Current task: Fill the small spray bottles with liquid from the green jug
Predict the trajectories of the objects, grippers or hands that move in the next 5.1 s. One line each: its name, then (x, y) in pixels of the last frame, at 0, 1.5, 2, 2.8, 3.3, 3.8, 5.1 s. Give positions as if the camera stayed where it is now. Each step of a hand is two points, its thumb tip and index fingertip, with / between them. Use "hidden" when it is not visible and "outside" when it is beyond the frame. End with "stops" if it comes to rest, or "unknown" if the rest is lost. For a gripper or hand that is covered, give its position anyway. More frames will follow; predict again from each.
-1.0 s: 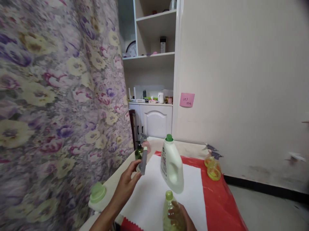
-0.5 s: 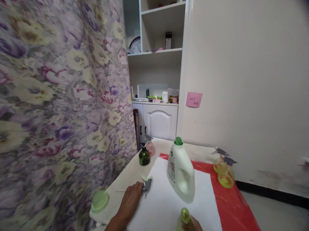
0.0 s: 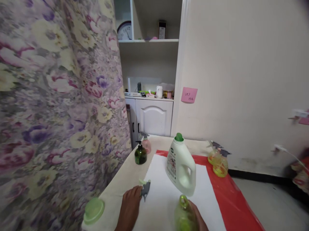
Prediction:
translucent lime-green spray bottle: hidden (174, 203) (174, 203) (174, 203) (176, 208) stops
large pale green detergent jug: (181, 166) (179, 165) (183, 165) (223, 211) (217, 209) (214, 210) (212, 205)

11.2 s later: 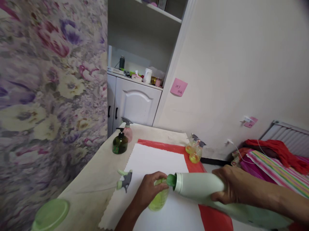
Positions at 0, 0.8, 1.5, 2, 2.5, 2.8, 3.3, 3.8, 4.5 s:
grey and green trigger spray head: (126, 181) (126, 181) (126, 181) (129, 176) (127, 180) (134, 166) (146, 161) (151, 163) (164, 173)
large pale green detergent jug: (202, 190) (197, 184) (165, 156) stops
left hand: (167, 186)/(169, 182) (164, 187)/(168, 180) (161, 192)/(164, 179) (133, 181)/(135, 174) (119, 187)/(125, 184) (129, 177)/(130, 172) (154, 166)/(147, 161) (158, 170)/(151, 163) (166, 182)/(165, 176)
right hand: (216, 196)/(218, 193) (201, 175)/(203, 179) (172, 158)/(173, 160) (167, 209)/(171, 188) (157, 212)/(163, 183) (157, 212)/(162, 183) (157, 211)/(162, 182) stops

